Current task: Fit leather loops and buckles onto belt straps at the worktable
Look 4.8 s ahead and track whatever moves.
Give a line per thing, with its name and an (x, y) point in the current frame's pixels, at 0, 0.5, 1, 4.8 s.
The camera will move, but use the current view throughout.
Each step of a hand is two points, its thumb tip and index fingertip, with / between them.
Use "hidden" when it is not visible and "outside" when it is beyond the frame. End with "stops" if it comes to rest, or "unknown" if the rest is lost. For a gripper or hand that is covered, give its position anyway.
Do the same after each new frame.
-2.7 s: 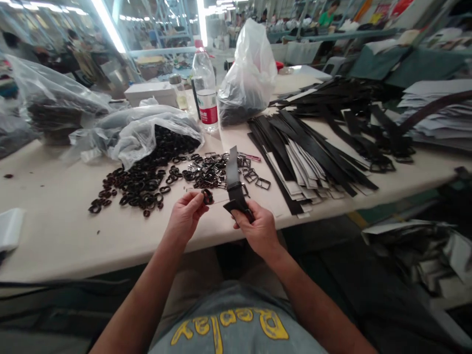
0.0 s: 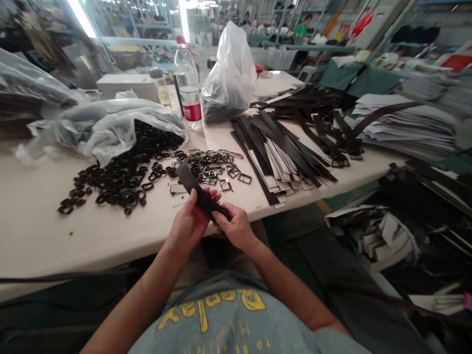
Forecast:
black belt strap with buckle: (198, 193) (189, 194) (198, 191) (324, 145)
left hand: (196, 188)/(205, 191) (214, 202)/(213, 200) (212, 205)/(217, 203) unknown
right hand: (211, 214)/(215, 218) (214, 212)/(213, 211) (212, 212)/(209, 213) (298, 152)/(302, 150)

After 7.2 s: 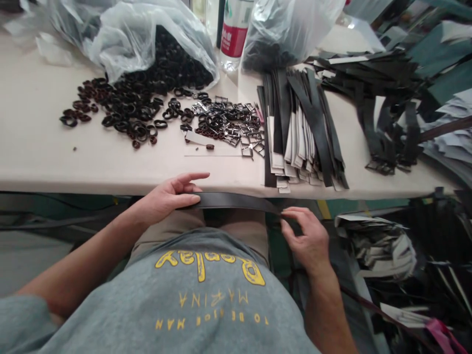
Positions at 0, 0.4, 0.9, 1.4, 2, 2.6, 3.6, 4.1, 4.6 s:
black leather belt strap: (237, 202) (222, 213) (218, 208) (234, 211) (248, 190) (242, 191) (236, 191) (239, 184) (226, 184)
small dark leather loop: hidden hidden hidden hidden (146, 126) (161, 117) (240, 191) (247, 187) (239, 193)
left hand: (202, 200)/(210, 178) (218, 211)/(222, 180) (216, 207)/(219, 183) (228, 210)/(230, 213) (150, 135)/(155, 136) (164, 123)/(166, 127) (232, 172)/(231, 180) (246, 182)/(249, 176) (238, 186)/(242, 182)
right hand: (285, 220)/(283, 214) (214, 223)/(217, 201) (219, 213)/(221, 207) (227, 206)/(229, 211) (249, 195)/(250, 195) (245, 196)/(246, 198) (238, 195)/(240, 199) (243, 191)/(243, 193) (237, 197)/(234, 199)

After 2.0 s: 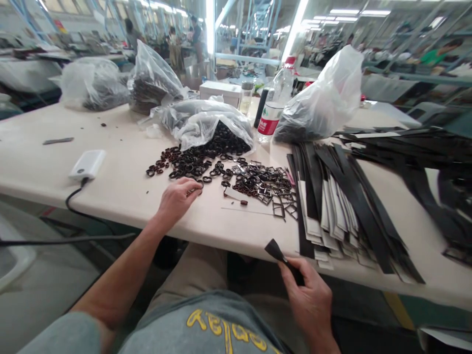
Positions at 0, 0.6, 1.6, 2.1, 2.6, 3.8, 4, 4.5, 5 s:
black leather belt strap: (280, 256) (275, 256) (271, 257) (273, 249) (258, 246) (259, 256) (267, 256) (271, 258) (274, 258)
small dark leather loop: (200, 184) (210, 176) (276, 259) (281, 255) (273, 259) hidden hidden hidden hidden
square metal buckle: hidden hidden hidden hidden hidden hidden hidden (267, 195) (262, 183)
left hand: (201, 191)/(203, 191) (210, 180)/(211, 183) (268, 238)/(265, 244) (280, 250)/(283, 242) (272, 251)/(274, 246) (255, 246)/(253, 240) (243, 223)/(244, 220) (265, 197)/(267, 197) (268, 181)/(264, 185)
right hand: (282, 263)/(283, 263) (278, 263)/(278, 265) (272, 262)/(274, 267) (277, 259)/(276, 260) (269, 263)/(265, 265) (260, 261)/(259, 253) (266, 261)/(266, 253) (270, 263)/(271, 255) (272, 263)/(275, 255)

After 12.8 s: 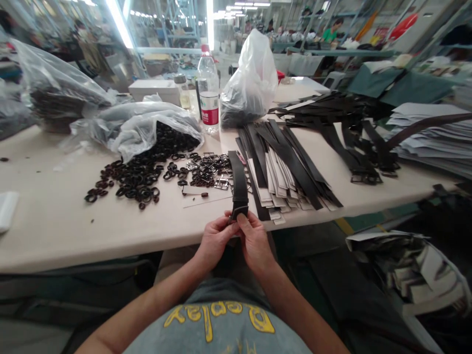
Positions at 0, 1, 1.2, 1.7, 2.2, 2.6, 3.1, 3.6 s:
black leather belt strap: (239, 189) (228, 186) (222, 185) (219, 186) (221, 184) (220, 185) (220, 184) (212, 193)
square metal buckle: (240, 211) (232, 200) (226, 198) (226, 199) (228, 199) (227, 202) (229, 203) (223, 212)
small dark leather loop: hidden (190, 189) (203, 200) (216, 208) (222, 209) (226, 212) (229, 213) (226, 217)
left hand: (243, 224)/(242, 224) (186, 186)/(194, 182) (205, 196)/(208, 190) (216, 203)/(219, 200) (222, 209)/(220, 201) (225, 215)/(226, 213) (226, 217)/(224, 213) (212, 193)/(225, 198)
right hand: (238, 213)/(232, 212) (228, 210)/(229, 216) (222, 209)/(225, 215) (222, 212)/(224, 217) (223, 213)/(225, 218) (224, 219)/(224, 220) (227, 216)/(227, 220) (226, 221)/(225, 225)

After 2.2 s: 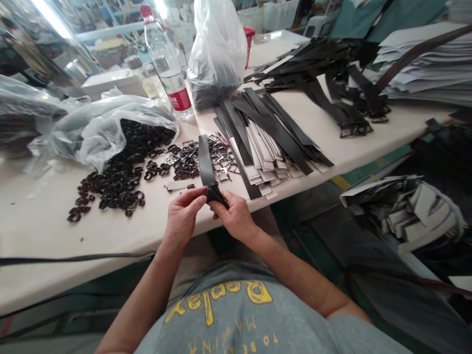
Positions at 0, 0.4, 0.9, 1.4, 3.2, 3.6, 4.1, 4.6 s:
black leather belt strap: (208, 172) (207, 173) (207, 171) (200, 184) (330, 115) stops
square metal buckle: (212, 186) (211, 189) (213, 190) (207, 200) hidden hidden hidden hidden
small dark leather loop: (206, 198) (212, 200) (215, 200) (212, 205) hidden hidden hidden hidden
black leather belt strap: hidden hidden hidden hidden (283, 121) (267, 124) (206, 182) (216, 221)
left hand: (206, 197)/(203, 190) (212, 203)/(212, 200) (212, 205)/(211, 201) (191, 184)/(208, 185) (193, 210)/(196, 205) (214, 221)/(220, 217) (195, 195)/(218, 176) (170, 216)/(174, 206)
right hand: (208, 201)/(212, 206) (211, 207)/(212, 208) (212, 204)/(215, 207) (212, 208)/(213, 213) (306, 121)/(304, 127) (274, 140)/(281, 138) (253, 213)/(257, 213) (276, 216)/(274, 212)

